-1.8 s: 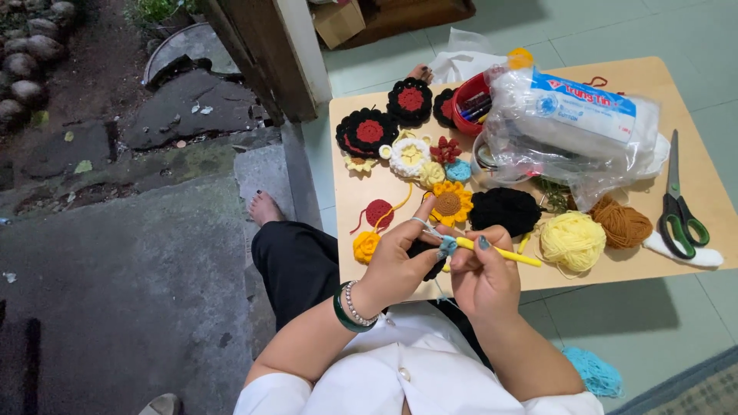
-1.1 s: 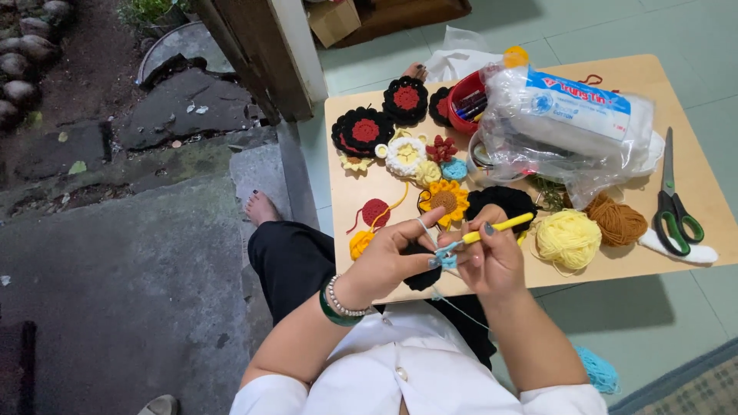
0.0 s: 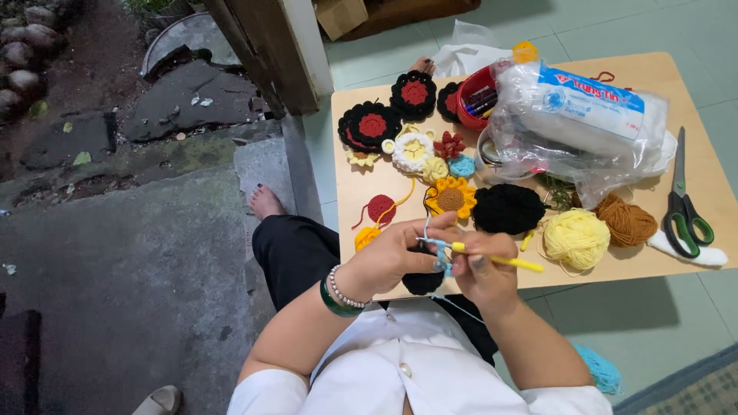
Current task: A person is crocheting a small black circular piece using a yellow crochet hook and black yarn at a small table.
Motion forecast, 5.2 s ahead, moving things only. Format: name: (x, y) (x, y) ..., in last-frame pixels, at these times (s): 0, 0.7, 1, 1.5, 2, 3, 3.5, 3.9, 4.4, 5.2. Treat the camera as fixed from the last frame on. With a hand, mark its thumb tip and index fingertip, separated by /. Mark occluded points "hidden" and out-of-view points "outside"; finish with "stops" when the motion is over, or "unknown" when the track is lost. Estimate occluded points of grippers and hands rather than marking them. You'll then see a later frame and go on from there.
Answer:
yellow crochet hook: (480, 254) (486, 246) (485, 246) (516, 244) (504, 295) (475, 302) (466, 309) (484, 301) (497, 287) (471, 252)
black crochet piece with light blue yarn: (427, 271) (425, 278) (421, 285) (426, 285) (430, 273) (440, 274) (413, 261) (414, 247) (417, 246) (421, 258)
left hand: (445, 263)/(455, 206) (446, 280)/(458, 220) (443, 283)/(461, 226) (443, 290)/(466, 231) (439, 277)/(452, 260) (446, 268)/(453, 231) (420, 268)/(426, 264) (419, 247)/(441, 220) (421, 246)/(440, 228) (438, 258)/(441, 210)
right hand: (473, 256)/(467, 252) (498, 235)/(486, 237) (493, 233)/(484, 239) (505, 246)/(492, 249) (476, 287)/(469, 275) (460, 294)/(458, 282) (446, 290)/(443, 294) (474, 303)/(460, 296) (485, 286)/(477, 279) (476, 243)/(459, 242)

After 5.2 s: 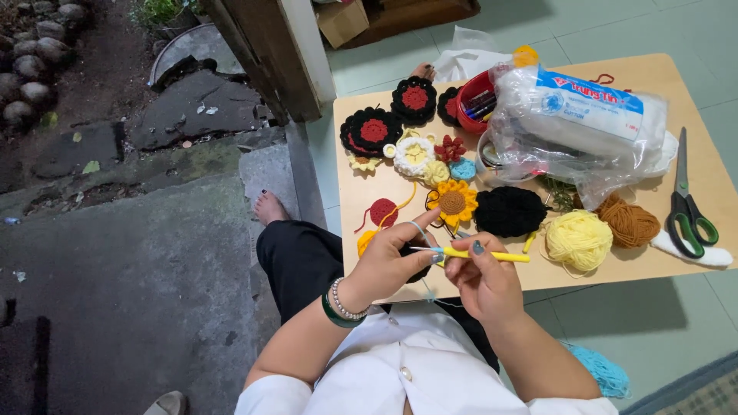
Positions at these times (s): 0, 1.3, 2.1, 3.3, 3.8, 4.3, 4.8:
yellow crochet hook: (470, 254) (454, 246) (453, 245) (479, 282) (484, 295) (476, 308) (481, 308)
black crochet piece with light blue yarn: (420, 259) (401, 252) (412, 247) (405, 281) (399, 287) stops
left hand: (436, 260)/(438, 212) (409, 241)/(395, 186) (412, 235)/(395, 200) (422, 263)/(415, 209) (419, 269)/(425, 271) stops
right hand: (475, 245)/(458, 244) (448, 235)/(438, 242) (458, 239)/(443, 233) (478, 287)/(461, 290) (487, 302)/(467, 296) (470, 310)/(458, 303) (470, 311)/(459, 302)

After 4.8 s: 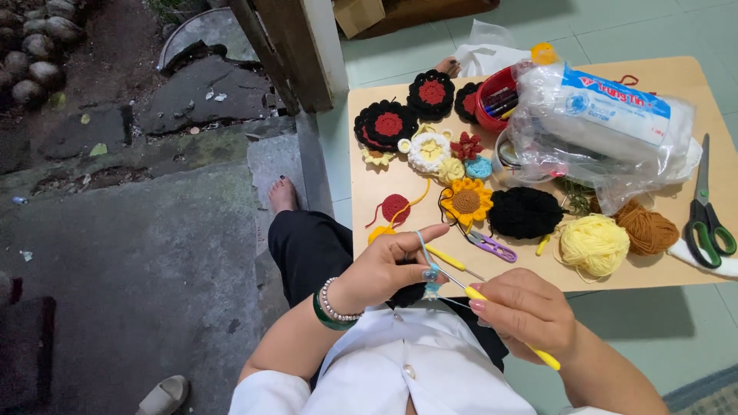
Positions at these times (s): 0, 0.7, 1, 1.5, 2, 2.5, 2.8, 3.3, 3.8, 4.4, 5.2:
yellow crochet hook: (496, 314) (498, 313) (505, 308) (510, 272) (476, 260) (481, 254) (494, 282) (509, 297) (538, 285) (505, 287) (474, 266)
black crochet piece with light blue yarn: (412, 289) (404, 294) (405, 291) (416, 287) (423, 267) (425, 256) (423, 282) (410, 297) (414, 278) (417, 281) (426, 287)
left hand: (436, 272)/(440, 273) (427, 272)/(447, 237) (428, 271)/(447, 243) (435, 273)/(450, 227) (438, 261)/(433, 210) (434, 240)/(403, 192) (438, 258)/(425, 202) (435, 279)/(447, 226) (431, 261)/(437, 247) (439, 258)/(439, 211) (447, 270)/(446, 222)
right hand: (484, 316)/(474, 307) (493, 322)/(477, 308) (495, 315)/(482, 303) (507, 272)/(487, 269) (483, 254)/(467, 251) (492, 251)/(481, 246) (493, 290)/(486, 276) (506, 305)/(490, 292) (533, 285)/(520, 273) (498, 282)/(482, 272) (459, 264)/(447, 257)

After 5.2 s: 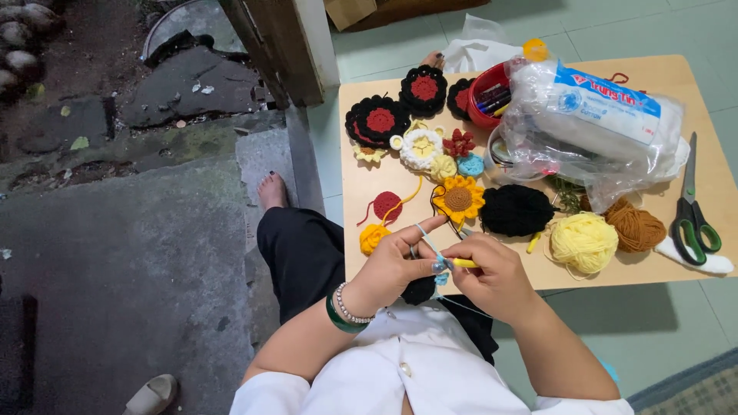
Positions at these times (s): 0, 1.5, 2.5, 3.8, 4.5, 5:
yellow crochet hook: (470, 264) (468, 267) (478, 263) (498, 260) (483, 278) (484, 279)
black crochet piece with light blue yarn: (422, 285) (423, 283) (423, 283) (421, 277) stops
left hand: (443, 268)/(442, 219) (440, 260)/(440, 216) (440, 259)/(440, 217) (435, 256)/(438, 229) (426, 240)/(430, 225) (429, 242)/(432, 228)
right hand: (455, 262)/(444, 255) (453, 264)/(449, 256) (460, 258)/(454, 250) (483, 242)/(478, 229) (475, 278)/(469, 267) (478, 279)/(468, 264)

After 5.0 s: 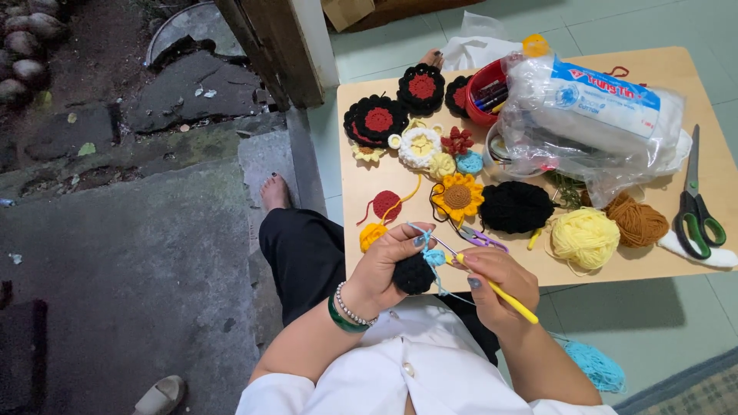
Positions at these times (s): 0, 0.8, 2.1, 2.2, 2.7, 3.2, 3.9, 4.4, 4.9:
yellow crochet hook: (480, 277) (485, 275) (484, 283) (491, 289) (510, 292) (505, 283) (481, 264) (504, 284) (518, 302)
black crochet piece with light blue yarn: (416, 272) (426, 278) (421, 280) (420, 285) (411, 301) (419, 298) (417, 264) (413, 297) (405, 309)
left hand: (426, 241)/(429, 227) (436, 254)/(427, 207) (430, 256)/(407, 200) (430, 258)/(417, 205) (427, 275)/(441, 225) (434, 279)/(441, 222) (423, 250)/(421, 224) (431, 275)/(434, 217) (427, 288)/(451, 236)
right hand: (474, 277)/(464, 262) (480, 271)/(465, 261) (478, 283)/(470, 272) (482, 290)/(469, 280) (507, 301)/(483, 293) (497, 287)/(476, 281) (487, 263)/(476, 256) (501, 287)/(485, 282) (519, 312)/(489, 301)

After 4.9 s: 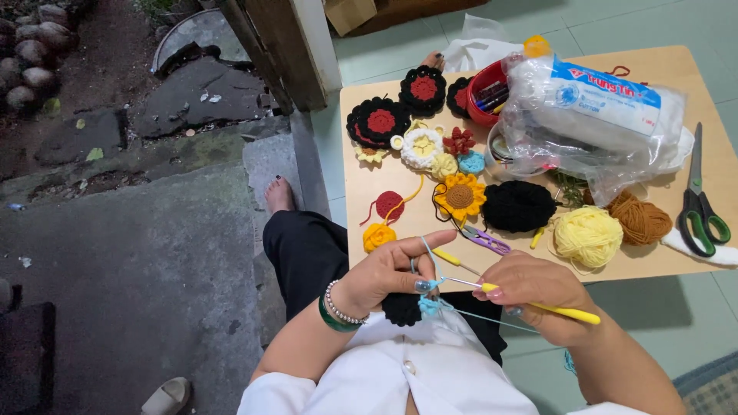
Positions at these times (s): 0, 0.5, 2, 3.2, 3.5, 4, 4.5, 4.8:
yellow crochet hook: (519, 299) (523, 308) (516, 285) (485, 261) (492, 258) (492, 264) (506, 282) (515, 288)
black crochet piece with light blue yarn: (407, 307) (404, 307) (413, 300) (427, 271) (420, 286) (415, 288) (407, 292) (402, 294)
left hand: (428, 286)/(452, 234) (425, 289)/(455, 243) (434, 282)/(437, 213) (432, 261)/(399, 195) (437, 269)/(422, 199) (433, 267)/(435, 210) (425, 267)/(440, 214) (425, 272)/(444, 219)
right hand: (519, 308)/(490, 297) (527, 320)/(493, 310) (511, 287)/(492, 283) (486, 260)/(474, 246) (493, 259)/(480, 245) (494, 264)/(482, 250) (502, 284)/(489, 268) (510, 291)/(488, 277)

